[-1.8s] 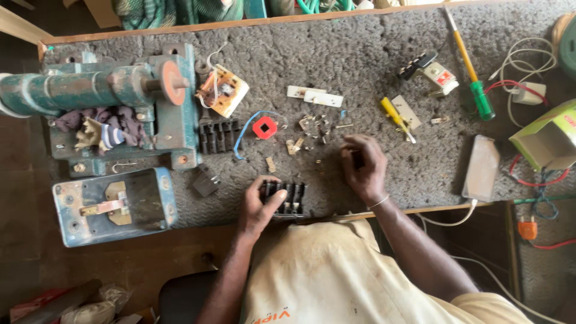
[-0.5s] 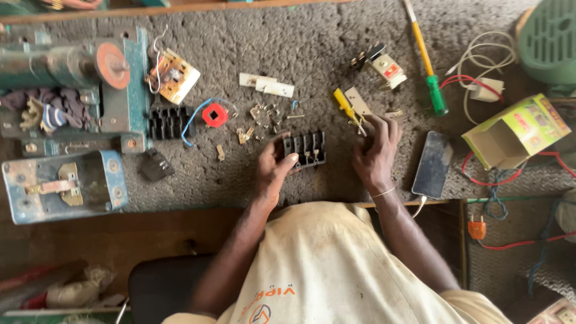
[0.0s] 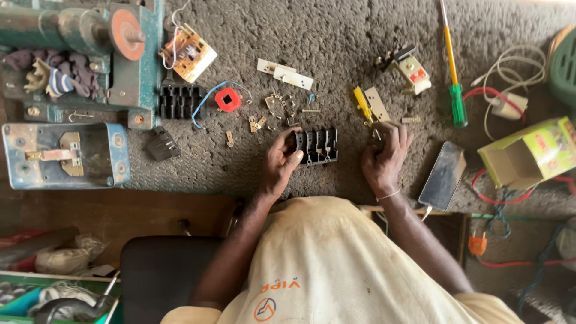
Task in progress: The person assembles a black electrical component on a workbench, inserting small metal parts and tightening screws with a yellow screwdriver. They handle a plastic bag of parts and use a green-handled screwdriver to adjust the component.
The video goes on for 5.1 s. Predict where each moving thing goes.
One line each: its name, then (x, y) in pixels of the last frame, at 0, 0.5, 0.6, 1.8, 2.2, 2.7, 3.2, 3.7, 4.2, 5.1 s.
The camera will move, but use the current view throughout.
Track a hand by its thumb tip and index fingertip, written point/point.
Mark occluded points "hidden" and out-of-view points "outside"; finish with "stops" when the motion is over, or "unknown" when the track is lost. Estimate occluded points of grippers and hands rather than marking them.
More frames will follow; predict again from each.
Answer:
black terminal block: (317, 146) (299, 183) (290, 184) (272, 202) (271, 202) (266, 200) (268, 201) (269, 198) stops
flat white strip: (284, 74) (284, 74) (284, 74) (284, 74) (284, 74) (261, 80) (297, 60) (256, 91) stops
left hand: (300, 154)/(297, 131) (294, 197)/(282, 175) (285, 198)/(272, 178) (263, 214)/(252, 193) (263, 212)/(253, 194) (258, 211)/(247, 192) (258, 212)/(249, 191) (260, 210)/(250, 189) stops
right hand: (377, 151)/(377, 130) (339, 136)/(338, 126) (327, 136)/(323, 126) (266, 134)/(263, 131) (230, 115)/(209, 102) (246, 85)/(232, 71) (302, 73)/(301, 68) (304, 71)/(301, 65) (371, 97)/(382, 80) (263, 115)/(272, 116)

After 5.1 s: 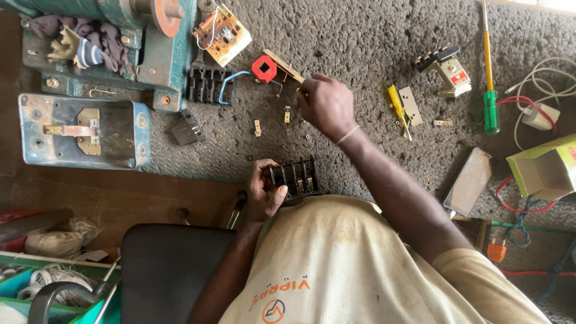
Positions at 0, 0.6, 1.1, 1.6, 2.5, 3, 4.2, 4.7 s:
black terminal block: (295, 179) (294, 178) (328, 143) (342, 145) (341, 146) (343, 145) (350, 147) (368, 140)
small brass contact piece: hidden (355, 133) (347, 157) (351, 161) hidden hidden hidden hidden
left hand: (284, 188)/(276, 167) (286, 185)/(276, 164) (316, 151)/(307, 125) (326, 142)/(324, 129) (330, 145)/(325, 134) (332, 142)/(328, 131) (334, 136)/(335, 126) (318, 129)/(321, 124)
right hand: (296, 92)/(304, 95) (369, 136)/(362, 119) (356, 162)/(355, 154) (351, 169)/(352, 159) (339, 173)/(337, 165) (333, 176)/(336, 164) (357, 156)/(374, 119) (383, 144)/(386, 123)

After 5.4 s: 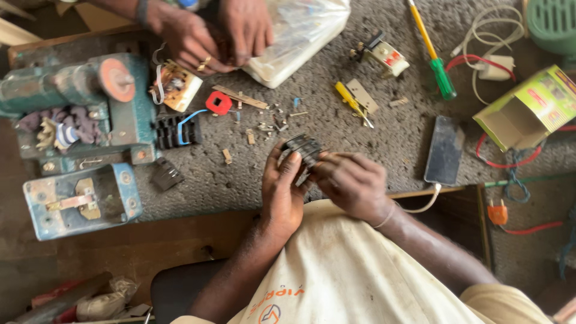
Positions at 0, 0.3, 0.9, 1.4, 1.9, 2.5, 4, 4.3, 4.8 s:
black terminal block: (303, 156) (296, 165) (253, 195) (250, 197) (258, 194) (315, 177) (317, 172) (324, 170) (326, 171)
small yellow screwdriver: (353, 103) (353, 103) (353, 103) (353, 103) (353, 103) (353, 103) (376, 100) (377, 157) (374, 156)
left hand: (292, 156)/(285, 141) (292, 162)/(285, 150) (247, 189)/(239, 176) (242, 192)/(235, 180) (253, 189)/(246, 173) (317, 172)/(315, 152) (319, 164)/(317, 148) (328, 162)/(326, 147) (330, 163)/(328, 147)
right hand: (317, 177)/(317, 164) (311, 201)/(295, 188) (287, 143)/(285, 139) (268, 137)/(264, 132) (275, 145)/(274, 143) (339, 170)/(340, 162) (373, 105)/(379, 86) (373, 163)/(395, 145) (366, 162)/(389, 146)

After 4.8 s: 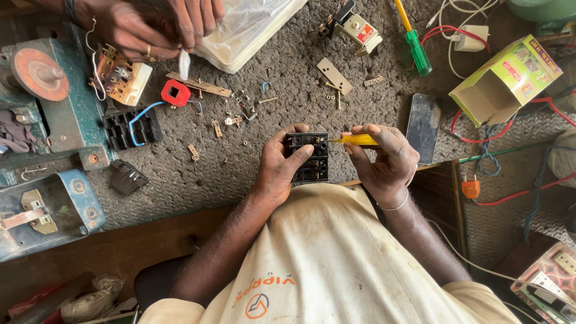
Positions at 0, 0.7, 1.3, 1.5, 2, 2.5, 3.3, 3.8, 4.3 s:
small yellow screwdriver: (356, 140) (357, 139) (347, 141) (353, 143) (340, 146) (345, 143) (353, 146) (357, 146) (349, 148)
right hand: (348, 145)/(370, 127) (344, 144)/(372, 123) (344, 148)/(357, 129) (336, 147)/(364, 129) (333, 158)/(343, 137) (352, 152)/(357, 144) (342, 154)/(351, 149) (355, 151)/(355, 145) (353, 156)/(356, 159)

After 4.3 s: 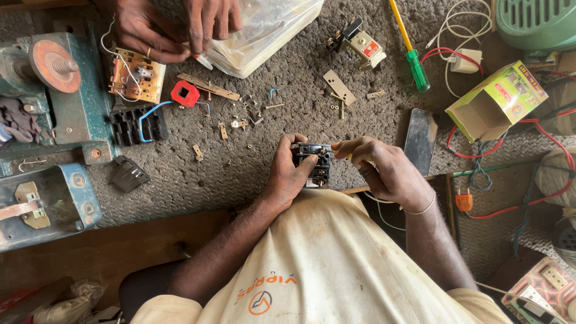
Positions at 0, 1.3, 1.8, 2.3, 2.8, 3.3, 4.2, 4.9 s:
black terminal block: (312, 166) (309, 168) (310, 156) (277, 164) (280, 160) (314, 157) (373, 136) (380, 138)
small yellow screwdriver: (349, 154) (352, 157) (361, 144) (310, 110) (305, 110) stops
long green-handled screwdriver: (406, 39) (406, 39) (406, 39) (406, 39) (406, 39) (427, 29) (461, 228) (460, 246)
left hand: (315, 158)/(306, 141) (310, 161)/(301, 144) (311, 151)/(298, 131) (282, 164)/(270, 137) (277, 157)/(265, 135) (321, 154)/(323, 143) (383, 144)/(380, 132) (387, 147)/(389, 130)
right hand: (353, 160)/(357, 162) (353, 151)/(356, 152) (359, 145)/(379, 134) (312, 126)/(312, 92) (303, 151)/(297, 133) (399, 80)/(398, 76) (412, 256)/(428, 245) (397, 255)/(413, 242)

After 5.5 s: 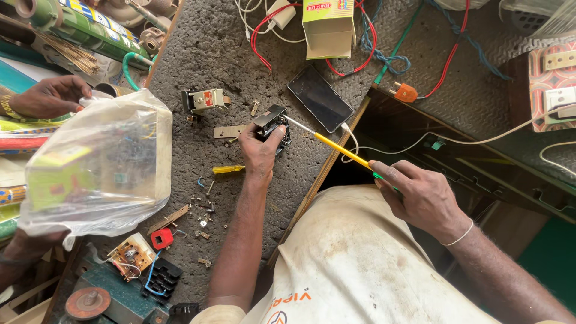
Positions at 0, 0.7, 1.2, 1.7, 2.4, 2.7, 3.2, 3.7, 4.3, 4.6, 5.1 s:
long green-handled screwdriver: (344, 151) (341, 151) (340, 151) (343, 150) (342, 153) (343, 156) (336, 155) (329, 158) stops
left hand: (282, 130)/(274, 117) (281, 129)/(273, 119) (281, 130)/(275, 120) (282, 131)/(274, 119) (285, 135)/(275, 114) (287, 135)/(278, 114) (279, 130)/(269, 120) (269, 129)/(262, 120) (276, 129)/(259, 109) (276, 127)/(264, 119) (277, 126)/(267, 124)
right hand: (380, 183)/(370, 161) (377, 184)/(368, 161) (379, 184)/(370, 162) (384, 184)/(374, 161) (388, 192)/(367, 163) (385, 190)/(369, 166) (376, 189)/(364, 165) (373, 188)/(360, 169) (379, 193)/(361, 168) (392, 185)/(359, 163) (377, 191)/(361, 169)

